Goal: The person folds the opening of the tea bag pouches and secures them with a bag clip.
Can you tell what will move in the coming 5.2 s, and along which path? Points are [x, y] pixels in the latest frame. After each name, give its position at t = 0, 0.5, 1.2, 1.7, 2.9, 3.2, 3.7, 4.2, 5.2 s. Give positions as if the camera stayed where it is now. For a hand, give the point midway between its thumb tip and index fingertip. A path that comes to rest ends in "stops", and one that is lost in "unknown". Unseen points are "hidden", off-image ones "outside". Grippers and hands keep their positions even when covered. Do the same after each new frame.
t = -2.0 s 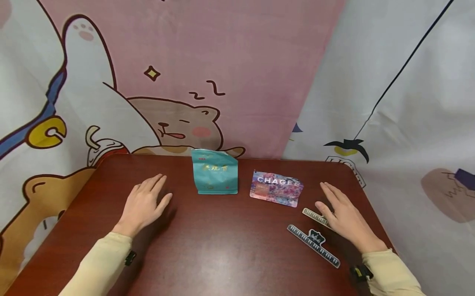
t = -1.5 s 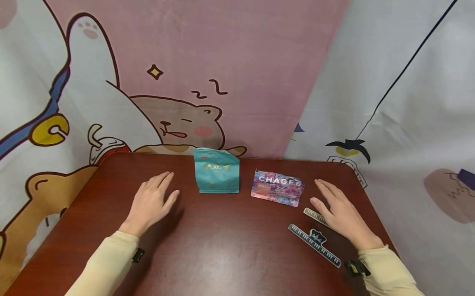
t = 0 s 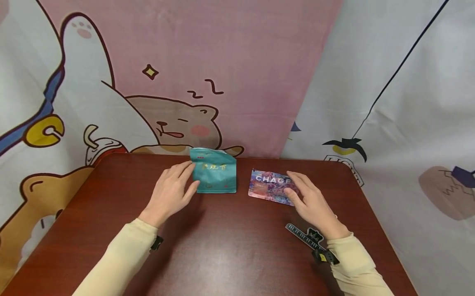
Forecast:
left hand: [202, 173] [209, 168] [218, 163] [222, 158] stops
right hand: [292, 181] [286, 179] [273, 174] [264, 171] [248, 166] [245, 164] [239, 161] [236, 160] [233, 161]

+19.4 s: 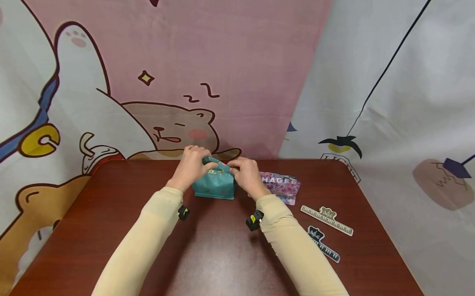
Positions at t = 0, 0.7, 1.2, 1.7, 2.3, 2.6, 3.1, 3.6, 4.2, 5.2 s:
right hand: [232, 168] [235, 168] [240, 169] [248, 170] [261, 172] [268, 174] [278, 179] [287, 185] [293, 194] [308, 215]

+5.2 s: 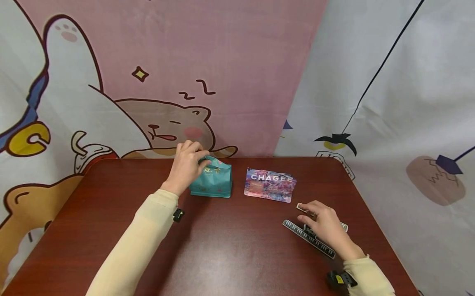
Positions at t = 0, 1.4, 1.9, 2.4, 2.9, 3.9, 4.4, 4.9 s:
black piano-key bag clip: [309, 238] [309, 238] [309, 238] [308, 235] [306, 228] [301, 217] [299, 211] [290, 202]
right hand: [304, 212] [314, 232] [314, 233] [315, 232] [312, 223] [311, 214] [309, 208] [299, 200]

